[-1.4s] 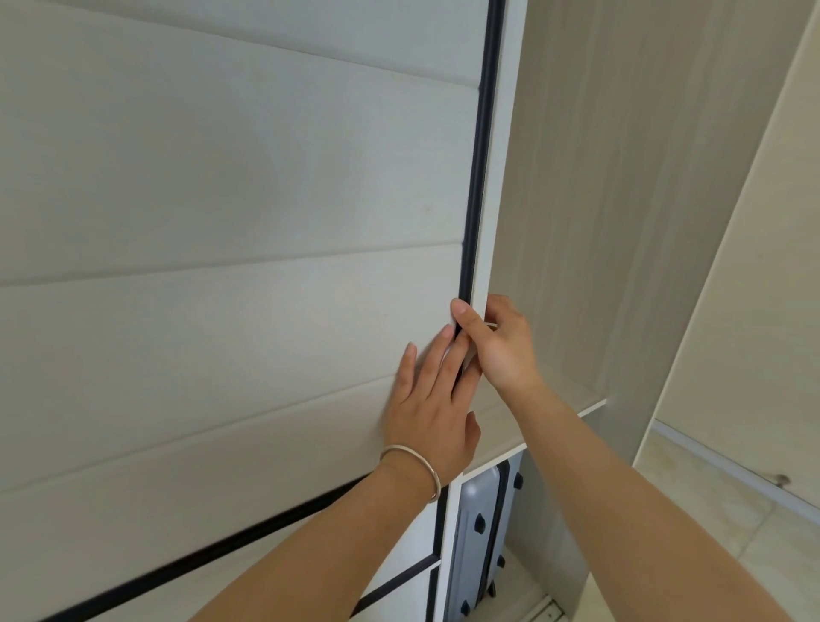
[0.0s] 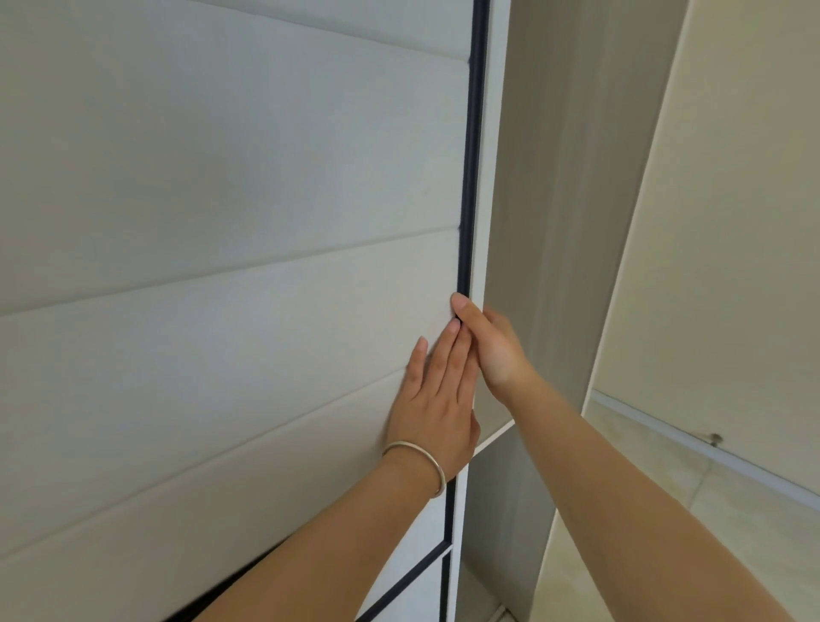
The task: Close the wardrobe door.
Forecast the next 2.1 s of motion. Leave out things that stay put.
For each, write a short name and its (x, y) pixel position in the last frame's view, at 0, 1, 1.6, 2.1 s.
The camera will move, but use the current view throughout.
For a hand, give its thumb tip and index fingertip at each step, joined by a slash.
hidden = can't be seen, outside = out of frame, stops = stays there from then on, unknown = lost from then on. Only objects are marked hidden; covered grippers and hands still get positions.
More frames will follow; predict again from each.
white sliding wardrobe door with black trim: (243, 308) (417, 263) (444, 255) (458, 252)
left hand: (463, 410)/(455, 329) (569, 335)/(574, 277) (592, 323)/(596, 271) (602, 322)/(604, 270)
right hand: (449, 295)/(448, 322) (566, 263)/(573, 287) (593, 253)/(620, 244) (603, 250)/(622, 243)

